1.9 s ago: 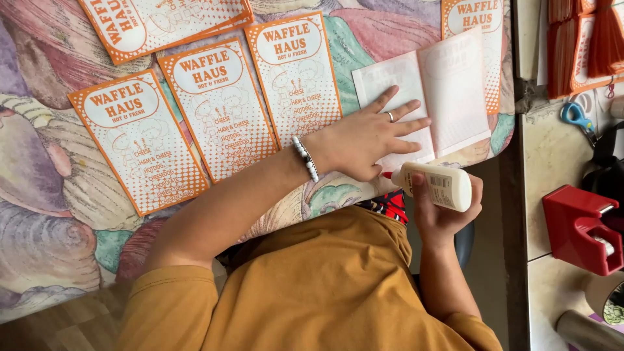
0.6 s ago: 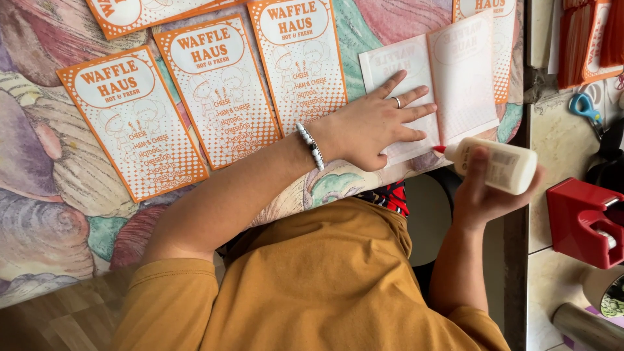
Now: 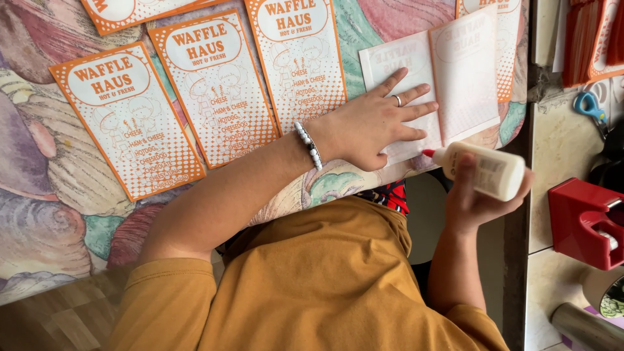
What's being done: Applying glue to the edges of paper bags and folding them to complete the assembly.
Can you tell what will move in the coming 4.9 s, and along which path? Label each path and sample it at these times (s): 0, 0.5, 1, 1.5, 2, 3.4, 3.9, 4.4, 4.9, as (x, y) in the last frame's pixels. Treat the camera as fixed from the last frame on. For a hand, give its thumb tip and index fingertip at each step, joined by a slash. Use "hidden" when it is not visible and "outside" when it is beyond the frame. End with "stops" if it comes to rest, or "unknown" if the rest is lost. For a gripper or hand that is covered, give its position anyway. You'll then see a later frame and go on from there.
white glue bottle with red tip: (478, 169) (507, 167) (560, 171) (487, 186) (427, 183) (477, 180) (506, 175) (510, 178) (520, 176)
orange and white Waffle Haus paper bag: (434, 86) (434, 89) (413, 102) (423, 99) stops
left hand: (383, 158)/(423, 137) (381, 161)/(424, 137) (430, 152)/(442, 126) (383, 163)/(393, 143) (371, 167)/(382, 145) (374, 163)/(381, 143) stops
right hand: (467, 156)/(512, 166) (497, 156)/(553, 172) (568, 161)/(606, 169) (485, 180)/(539, 185) (408, 170)/(436, 174) (467, 169)/(520, 186) (498, 165)/(552, 190) (503, 166)/(556, 192) (514, 165)/(565, 193)

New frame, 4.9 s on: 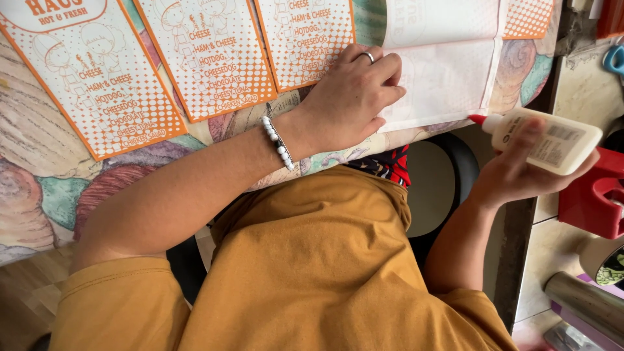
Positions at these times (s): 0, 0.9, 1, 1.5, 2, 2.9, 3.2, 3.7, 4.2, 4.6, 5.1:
white glue bottle with red tip: (541, 139) (557, 136) (575, 139) (605, 94) (613, 92) stops
orange and white Waffle Haus paper bag: (440, 44) (441, 44) (442, 43) (446, 45) (443, 50) (460, 122) (507, 126) (486, 138) (472, 131) (421, 121) (480, 115)
left hand: (380, 121)/(388, 99) (380, 120)/(391, 97) (379, 120)/(394, 98) (409, 79)/(424, 37) (405, 15)/outside (433, 130)/(462, 78) (511, 130)/(510, 69) (476, 104)/(480, 95) (465, 123)/(467, 110) (397, 96)/(399, 77) (418, 69)/(398, 69)
right hand: (535, 127)/(593, 156) (551, 123)/(611, 150) (573, 123)/outside (614, 79)/(610, 82) outside (477, 122)/(534, 106) (511, 126)/outside (524, 121)/outside (492, 119)/(486, 105) (449, 111)/(524, 25) (523, 119)/outside

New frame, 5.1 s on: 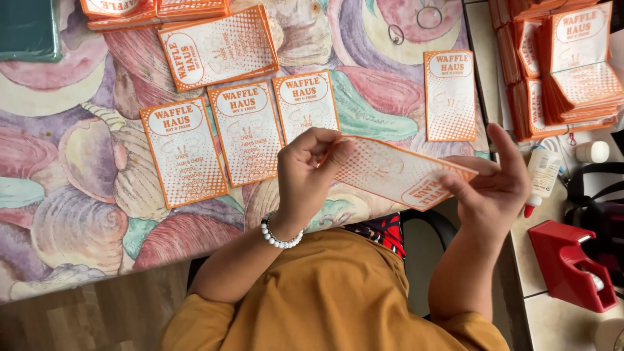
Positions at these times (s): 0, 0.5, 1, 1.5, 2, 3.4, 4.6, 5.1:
orange and white Waffle Haus paper bag: (402, 174) (403, 174) (398, 186) (401, 183) (402, 185) (401, 186) (450, 186) (463, 91)
left hand: (351, 145)/(345, 146) (353, 158)/(354, 152) (355, 163)/(354, 154) (376, 191)/(387, 173) (374, 218)/(376, 175) (371, 224)/(369, 179) (369, 209)/(374, 182) (330, 168)/(335, 172)
right hand: (441, 181)/(497, 129) (452, 166)/(507, 132) (454, 165)/(497, 136) (430, 161)/(437, 154) (411, 177)/(404, 155) (427, 176)/(433, 154) (465, 196)/(514, 171) (484, 87)/(511, 42)

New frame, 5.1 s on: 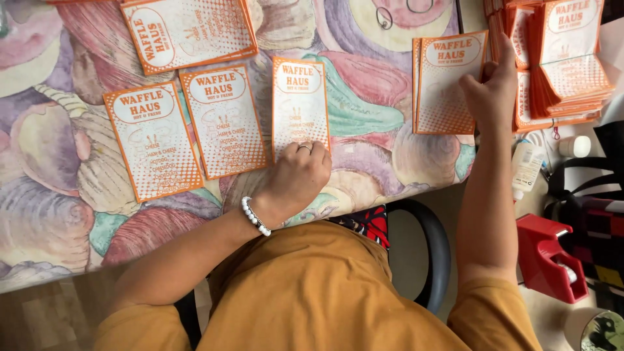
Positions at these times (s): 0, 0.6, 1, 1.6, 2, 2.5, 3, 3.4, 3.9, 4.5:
white glue bottle with red tip: (526, 167) (526, 167) (526, 167) (526, 167) (514, 171) (509, 167) (441, 189) (363, 174) (359, 177) (385, 170)
orange and white Waffle Haus paper bag: (300, 111) (352, 109) (354, 115) (360, 114) (355, 117) (359, 115) (361, 113) stops
left hand: (313, 162)/(319, 166) (338, 149)/(330, 117) (320, 155)/(301, 119) (310, 153)/(331, 145) (319, 168)/(352, 147) (319, 151)/(360, 147) (331, 165)/(359, 145) (321, 162)/(355, 147) stops
right hand: (473, 80)/(501, 34) (342, 173)/(381, 133) (382, 143)/(429, 114) (469, 138)/(495, 123) (505, 176)/(508, 180) (488, 170)/(510, 155) (425, 181)/(455, 168) (344, 164)/(359, 171) (339, 168)/(359, 170) (367, 160)/(390, 170)

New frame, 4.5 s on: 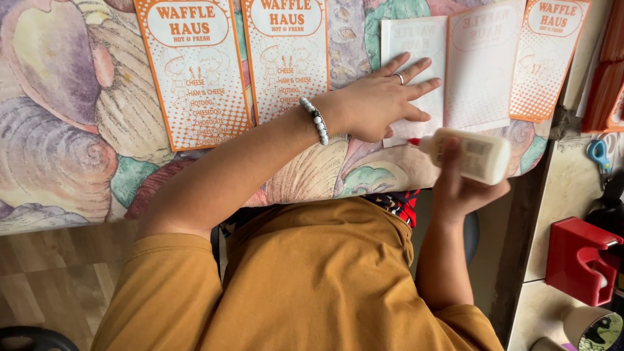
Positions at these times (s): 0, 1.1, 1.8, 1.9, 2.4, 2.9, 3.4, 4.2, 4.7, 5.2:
white glue bottle with red tip: (466, 154) (490, 155) (499, 155) (510, 156) (566, 168) (536, 167) (444, 161) (445, 162) (482, 154) (499, 152)
orange and white Waffle Haus paper bag: (446, 74) (446, 75) (445, 75) (446, 75) (426, 82) (429, 76) (426, 74) stops
left hand: (386, 130)/(428, 120) (386, 133)/(429, 122) (384, 132)/(428, 121) (384, 132)/(427, 122) (416, 130)/(442, 116) (382, 142)/(402, 114) (379, 144)/(398, 117) stops
right hand: (454, 140)/(472, 154) (482, 145)/(514, 163) (490, 145)/(521, 162) (502, 146)/(529, 166) (566, 153)/(596, 157) (522, 152)/(531, 151) (422, 145)/(436, 154) (422, 143)/(437, 159) (468, 141)/(493, 155) (491, 140)/(522, 153)

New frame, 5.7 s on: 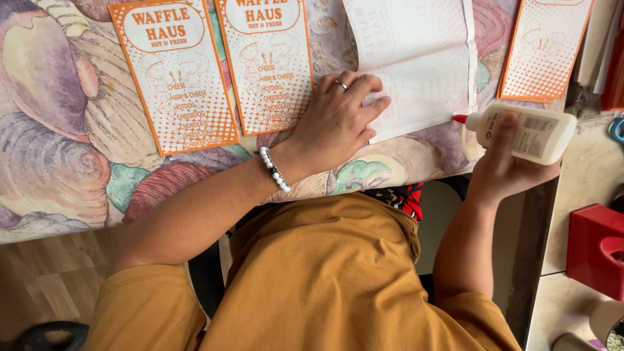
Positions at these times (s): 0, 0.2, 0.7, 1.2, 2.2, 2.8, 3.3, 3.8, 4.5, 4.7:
white glue bottle with red tip: (521, 133) (492, 138) (524, 130) (567, 132) (609, 169) stops
orange and white Waffle Haus paper bag: (415, 56) (415, 55) (414, 55) (414, 56) (429, 54) (462, 97) (444, 106) (476, 109) (484, 124) (486, 122)
left hand: (372, 131)/(385, 103) (372, 132)/(385, 104) (371, 132)/(386, 103) (369, 134)/(383, 102) (383, 32)/outside (428, 164)/(451, 116) (405, 115)/(428, 51) (475, 129)/(461, 71) (471, 98)/(475, 88) (464, 92)/(470, 84)
right hand: (514, 114)/(535, 118) (481, 121)/(495, 134) (516, 112)/(535, 118) (561, 116)/(602, 118) outside (593, 130)/(617, 125) (516, 106)/(552, 90) (496, 99)/(586, 43) (521, 120)/outside (523, 117)/outside

